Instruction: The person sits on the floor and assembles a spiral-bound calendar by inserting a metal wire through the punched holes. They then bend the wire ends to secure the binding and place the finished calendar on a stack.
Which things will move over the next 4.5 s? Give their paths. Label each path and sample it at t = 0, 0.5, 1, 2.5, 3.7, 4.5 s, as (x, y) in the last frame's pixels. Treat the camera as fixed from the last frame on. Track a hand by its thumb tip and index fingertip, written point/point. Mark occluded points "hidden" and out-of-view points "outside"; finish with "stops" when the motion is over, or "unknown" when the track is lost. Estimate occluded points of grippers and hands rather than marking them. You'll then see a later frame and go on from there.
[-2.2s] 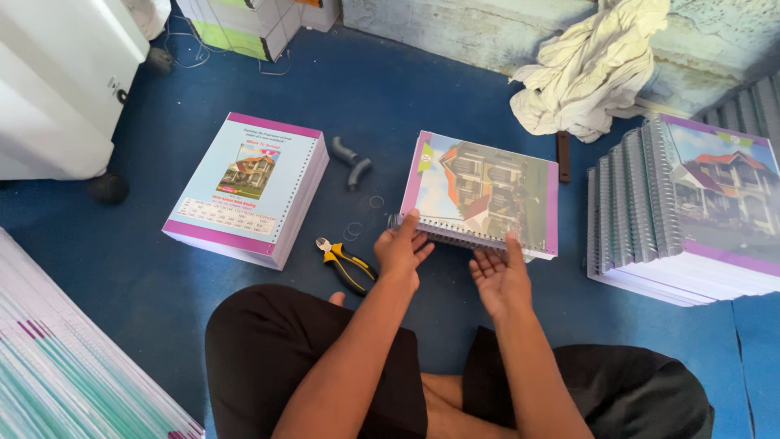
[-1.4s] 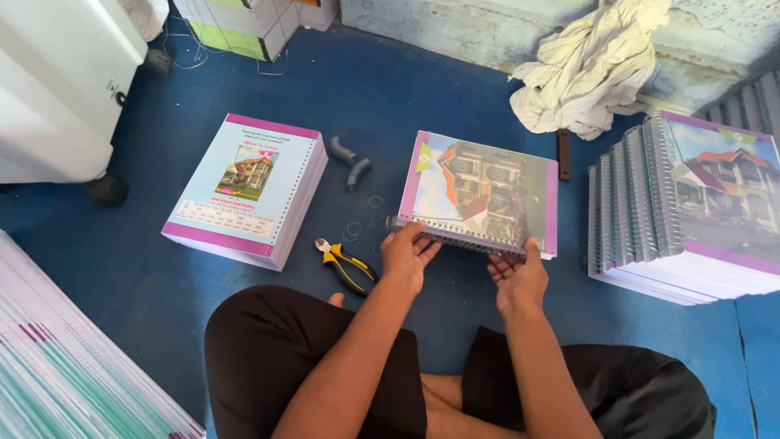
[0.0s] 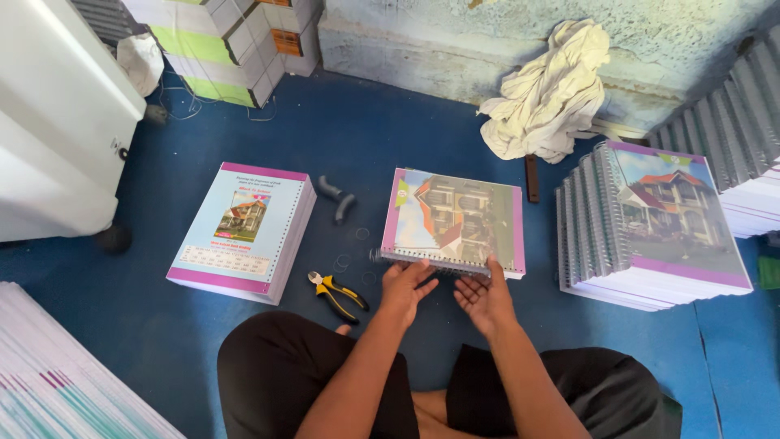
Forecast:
left hand: (424, 262)/(421, 257) (419, 249)/(421, 253) (412, 248)/(409, 254) (415, 257)/(410, 248) (411, 251)/(410, 253) (411, 251)/(412, 255)

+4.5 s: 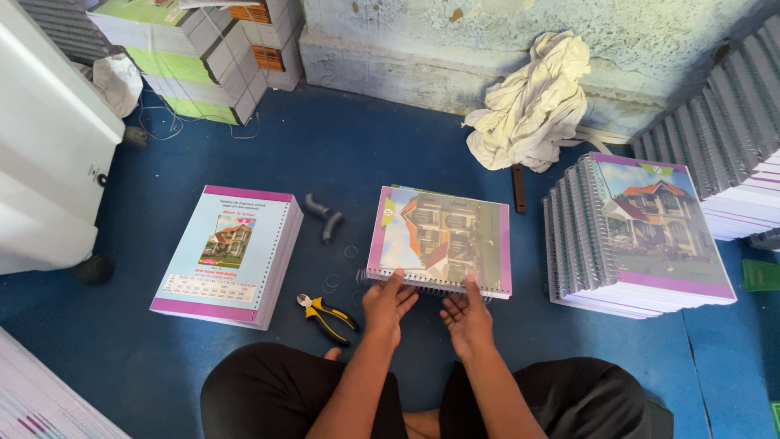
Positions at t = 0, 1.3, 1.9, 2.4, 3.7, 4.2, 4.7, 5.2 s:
right hand: (471, 278)/(459, 287) (487, 287)/(473, 287) (492, 286)/(471, 293) (474, 289)/(474, 280) (461, 278)/(455, 287) (450, 290)/(453, 280) (455, 277)/(449, 293) (454, 287)/(454, 281)

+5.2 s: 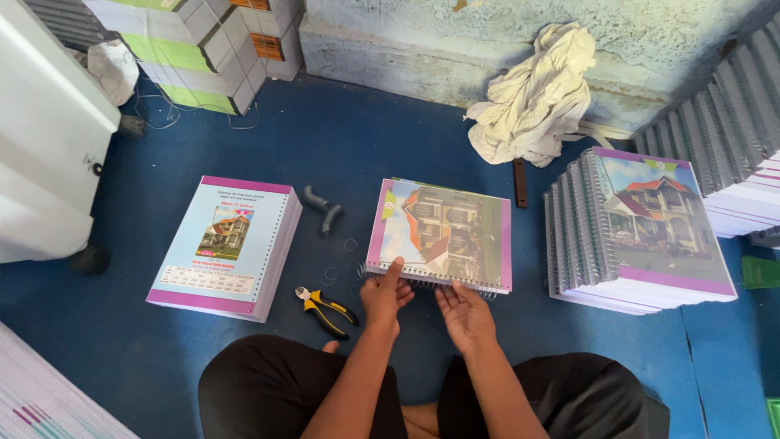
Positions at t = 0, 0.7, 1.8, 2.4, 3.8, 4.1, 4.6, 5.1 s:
right hand: (457, 281)/(457, 275) (469, 271)/(456, 278) (501, 276)/(484, 282) (476, 283)/(477, 275) (505, 276)/(473, 291) (487, 279)/(470, 277) (469, 274)/(463, 283) (465, 279)/(461, 277)

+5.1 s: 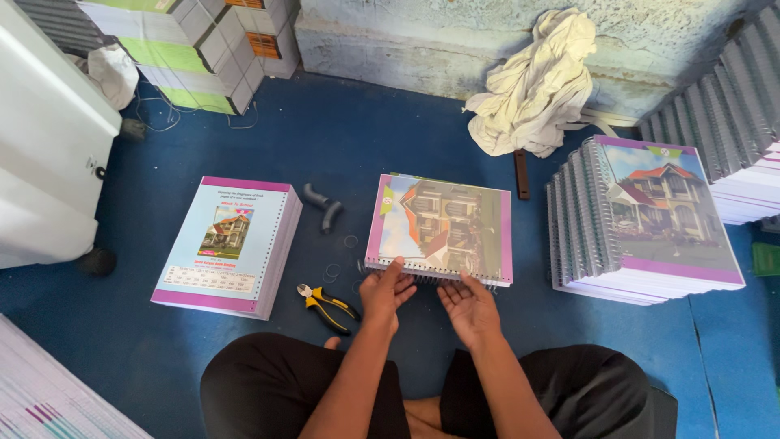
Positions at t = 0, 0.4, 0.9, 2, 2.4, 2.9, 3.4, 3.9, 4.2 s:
left hand: (399, 262)/(399, 267) (395, 257)/(402, 262) (398, 257)/(398, 266) (395, 253)/(398, 271) (383, 255)/(396, 259) (394, 253)/(398, 264) (389, 252)/(399, 259) (391, 261)/(396, 258) (397, 256)/(401, 263)
right hand: (464, 273)/(461, 271) (463, 270)/(461, 274) (467, 268)/(458, 270) (508, 274)/(485, 273) (507, 270)/(487, 276) (511, 272)/(487, 275) (505, 276)/(484, 274) stops

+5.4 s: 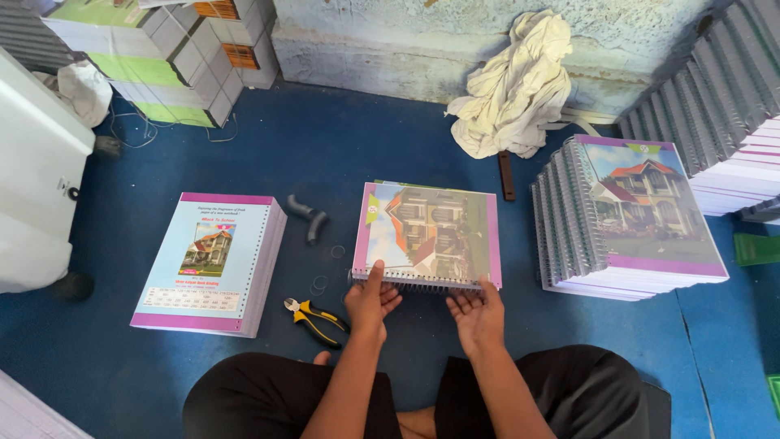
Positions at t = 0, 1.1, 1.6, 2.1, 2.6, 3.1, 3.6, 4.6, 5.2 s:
left hand: (380, 263)/(384, 278) (380, 266)/(386, 274) (378, 267)/(378, 278) (380, 272)/(381, 269) (385, 267)/(384, 283) (367, 274)/(357, 267) (373, 260)/(373, 269) (374, 267)/(380, 268) (379, 264)/(383, 281)
right hand: (484, 278)/(472, 280) (492, 277)/(475, 277) (488, 272)/(469, 277) (464, 272)/(460, 283) (460, 280)/(456, 275) (462, 272)/(458, 282) (472, 279)/(472, 274) (471, 278)/(470, 281) (482, 285)/(480, 280)

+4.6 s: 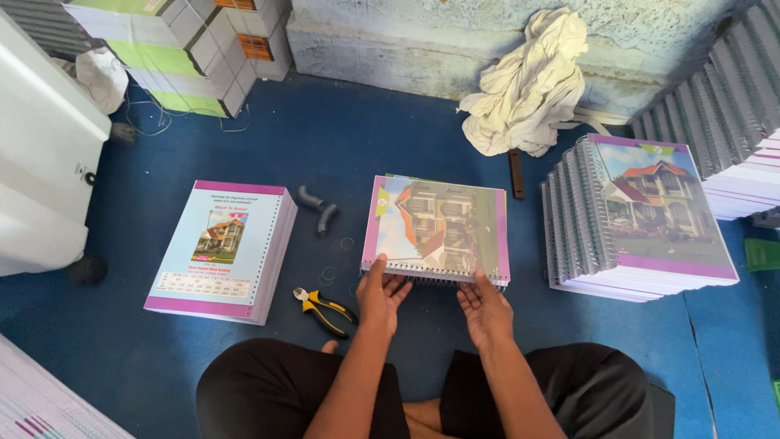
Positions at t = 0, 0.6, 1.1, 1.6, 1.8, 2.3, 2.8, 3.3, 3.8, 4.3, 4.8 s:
left hand: (382, 259)/(387, 262) (387, 257)/(390, 274) (392, 260)/(391, 269) (380, 263)/(385, 260) (379, 266)/(381, 260) (383, 261)/(386, 266) (381, 263)/(381, 268) (377, 258)/(386, 258) (392, 257)/(392, 274) (400, 265)/(398, 267) (392, 260)/(396, 263)
right hand: (478, 273)/(476, 277) (489, 281)/(486, 276) (509, 278)/(491, 277) (504, 272)/(487, 281) (504, 273)/(488, 280) (505, 277)/(491, 279) (516, 270)/(491, 277) (507, 277)/(495, 276) (499, 279)/(488, 275) (497, 272)/(486, 278) (507, 280)/(491, 276)

